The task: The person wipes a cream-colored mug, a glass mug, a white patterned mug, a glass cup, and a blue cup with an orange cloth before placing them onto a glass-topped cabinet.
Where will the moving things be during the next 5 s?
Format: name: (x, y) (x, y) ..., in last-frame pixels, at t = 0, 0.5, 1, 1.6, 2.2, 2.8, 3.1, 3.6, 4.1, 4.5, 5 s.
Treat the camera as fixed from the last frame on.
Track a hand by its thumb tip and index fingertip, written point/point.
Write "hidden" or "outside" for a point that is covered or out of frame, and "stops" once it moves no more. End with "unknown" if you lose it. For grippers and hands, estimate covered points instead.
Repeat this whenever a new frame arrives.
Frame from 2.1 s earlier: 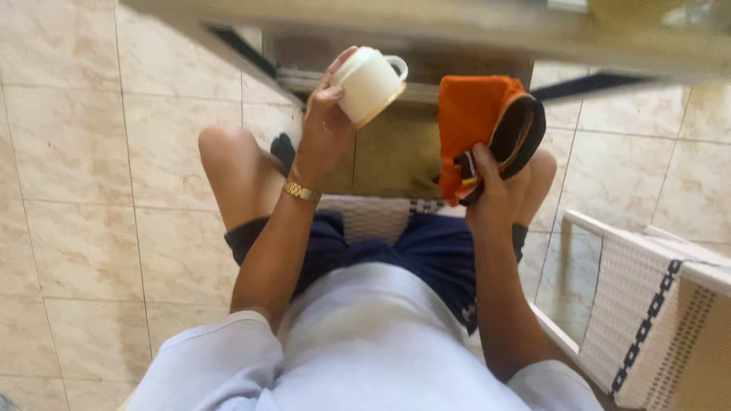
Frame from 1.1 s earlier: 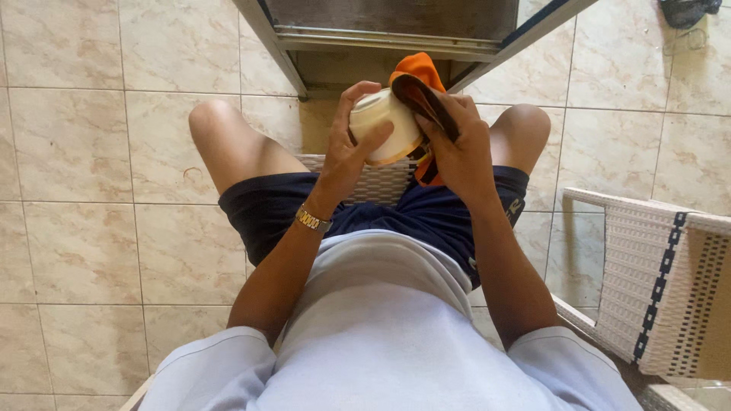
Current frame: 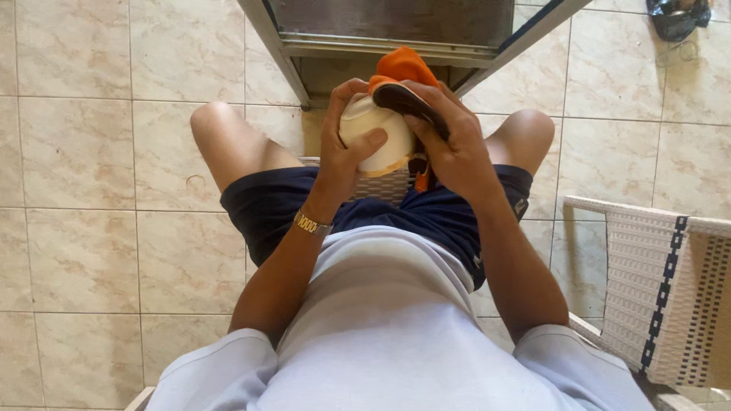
cream mug with printed picture and gold rim: (378, 137) (386, 137) (379, 107) (380, 105) (399, 111) (409, 110) (412, 114) (412, 120) (387, 124) (381, 116) (376, 104)
orange cloth with dark trim: (408, 91) (429, 120) (439, 120) (424, 113) (445, 120) (454, 120) (460, 121) (444, 160) (431, 113) (428, 114) (420, 134)
left hand: (382, 136)/(368, 88) (399, 136)/(371, 83) (382, 124)/(382, 102) (366, 111)/(377, 87) (400, 147)/(379, 74) (375, 113)/(385, 78) (365, 104)/(384, 78) (367, 102)/(387, 85) (369, 100)/(379, 88) (357, 94)/(369, 82) (343, 77)/(357, 69)
right hand: (409, 121)/(400, 89) (423, 104)/(423, 94) (444, 110)/(425, 106) (419, 138)/(419, 113) (445, 123)/(431, 114) (458, 128)/(446, 107) (470, 123)/(452, 105) (457, 126)/(440, 117) (429, 139)/(437, 95) (433, 146)/(427, 110) (428, 168)/(409, 135)

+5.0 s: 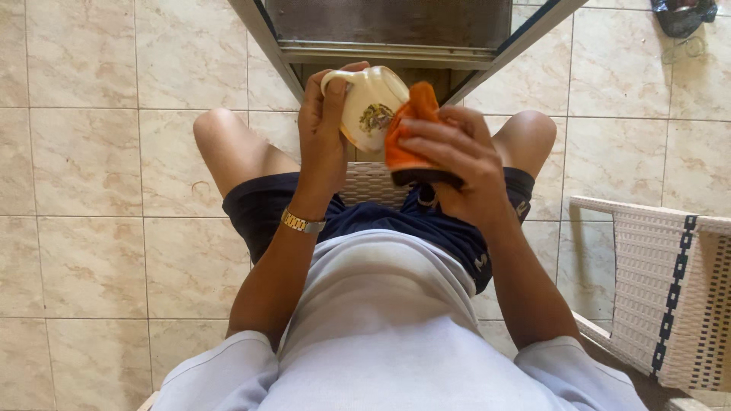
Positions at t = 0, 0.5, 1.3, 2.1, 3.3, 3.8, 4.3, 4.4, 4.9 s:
cream mug with printed picture and gold rim: (372, 107) (381, 116) (384, 95) (379, 85) (386, 74) (412, 86) (397, 120) (390, 118) (410, 117)
orange cloth with dark trim: (417, 137) (420, 118) (428, 141) (409, 112) (429, 100) (460, 99) (446, 115) (439, 111) (469, 104)
left hand: (337, 83)/(352, 74) (376, 100)/(379, 87) (353, 88)/(355, 74) (350, 90)/(351, 91) (356, 99)/(373, 85) (368, 112)/(380, 81) (377, 107)/(388, 76) (384, 107)/(390, 79) (400, 131)/(394, 71)
right hand: (427, 171)/(405, 139) (424, 143)/(411, 111) (418, 141)/(424, 120) (405, 133)/(405, 99) (425, 101)/(440, 64) (447, 101)/(461, 60) (428, 120)/(441, 82) (419, 113)/(436, 84) (436, 104)/(450, 83)

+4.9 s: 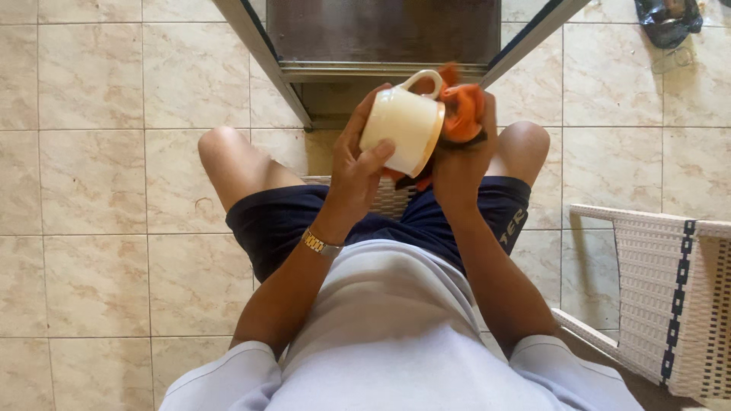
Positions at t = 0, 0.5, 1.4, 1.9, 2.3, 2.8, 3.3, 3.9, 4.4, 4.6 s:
cream mug with printed picture and gold rim: (403, 129) (397, 121) (377, 116) (381, 113) (378, 116) (379, 115) (384, 116) (373, 122) (382, 124) (385, 123)
orange cloth with dark trim: (458, 116) (444, 125) (389, 167) (395, 130) (394, 168) (404, 163) (393, 174) (398, 111) (413, 113) (413, 104)
left hand: (394, 142)/(387, 88) (382, 112)/(392, 82) (368, 107)/(373, 82) (350, 95)/(384, 91) (367, 102)/(380, 92) (369, 110)/(373, 84) (379, 103)/(375, 81) (352, 102)/(378, 98) (370, 105)/(379, 84) (370, 106)/(378, 88)
right hand: (427, 117)/(440, 97) (430, 124)/(437, 96) (395, 162)/(385, 142) (395, 146)/(411, 108) (390, 135)/(388, 117) (399, 147)/(390, 136) (397, 145)/(385, 137) (436, 136)/(414, 80) (416, 143)/(409, 87) (411, 134)/(406, 86)

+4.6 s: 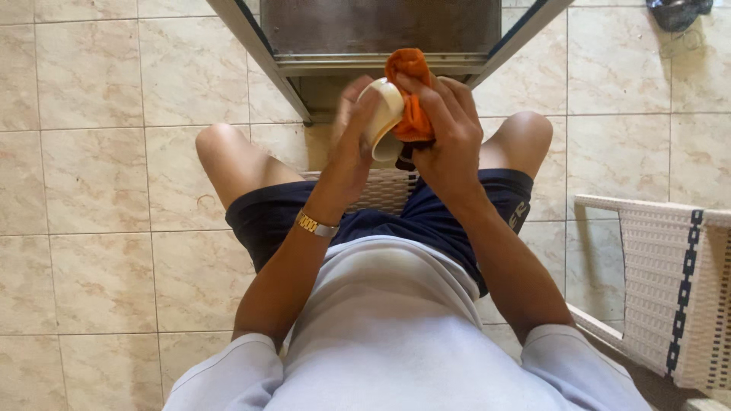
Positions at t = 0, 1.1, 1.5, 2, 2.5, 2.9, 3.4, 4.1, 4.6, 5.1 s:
cream mug with printed picture and gold rim: (383, 116) (412, 88) (382, 91) (380, 96) (379, 95) (376, 86) (384, 12) hidden hidden hidden
orange cloth with dark trim: (411, 97) (443, 112) (430, 97) (442, 116) (420, 124) (414, 121) (483, 66) outside outside outside
left hand: (367, 100)/(375, 79) (369, 113)/(374, 76) (374, 89)/(395, 79) (405, 128)/(375, 53) (427, 153)/(360, 28) (425, 141)/(349, 25) (426, 65)/outside outside outside outside
right hand: (410, 127)/(404, 78) (434, 104)/(448, 66) (410, 141)/(434, 77) (435, 141)/(436, 111) (419, 155)/(405, 113) (409, 144)/(400, 107) (458, 87)/(479, 44) outside outside outside

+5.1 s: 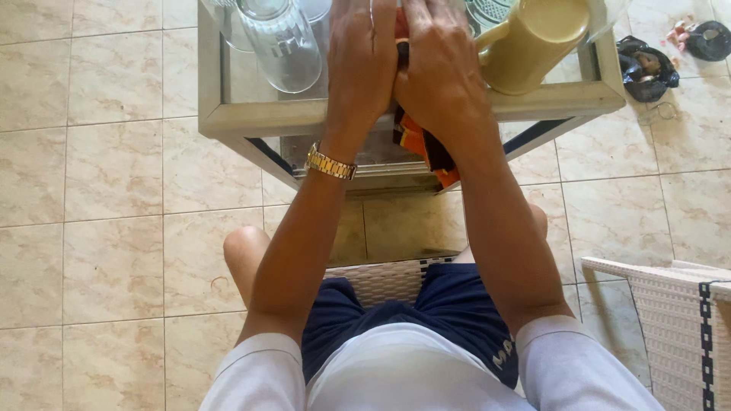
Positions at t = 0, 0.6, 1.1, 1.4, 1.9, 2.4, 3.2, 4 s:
orange cloth with dark trim: (420, 139) (415, 127) (408, 128) (408, 126) (410, 151) (439, 262) (429, 244) (445, 252)
left hand: (387, 6)/(393, 18) outside outside (388, 0)/outside (397, 60)/(378, 32) (440, 253)/(429, 224) (417, 226)/(408, 223) (400, 227)/(398, 215)
right hand: (391, 50)/(401, 1) (367, 25)/(372, 3) (364, 25)/(374, 12) (357, 22)/(370, 11) (381, 58)/(389, 38) (442, 229)/(431, 222) (447, 227)/(438, 227) (461, 242)/(452, 240)

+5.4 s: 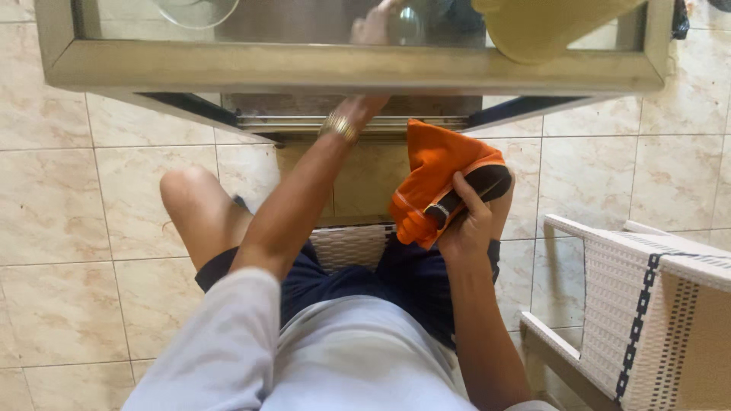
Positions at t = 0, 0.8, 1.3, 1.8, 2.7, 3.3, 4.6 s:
orange cloth with dark trim: (448, 180) (400, 185) (416, 219) (420, 230) (432, 241) (428, 239) (405, 254)
small clear glass cup: (405, 25) (361, 197) (364, 219) (367, 234) (360, 232) (365, 236) (362, 215)
left hand: (409, 51)/(393, 18) (364, 205)/(347, 161) (380, 232)/(363, 185) (378, 251)/(358, 205) (387, 272)/(371, 201) (394, 269)/(375, 202) (350, 228)/(353, 183)
right hand: (463, 176)/(467, 161) (395, 191)/(394, 178) (413, 221)/(407, 200) (424, 231)/(415, 208) (417, 245)/(424, 212) (414, 244)/(419, 222) (389, 264)/(408, 208)

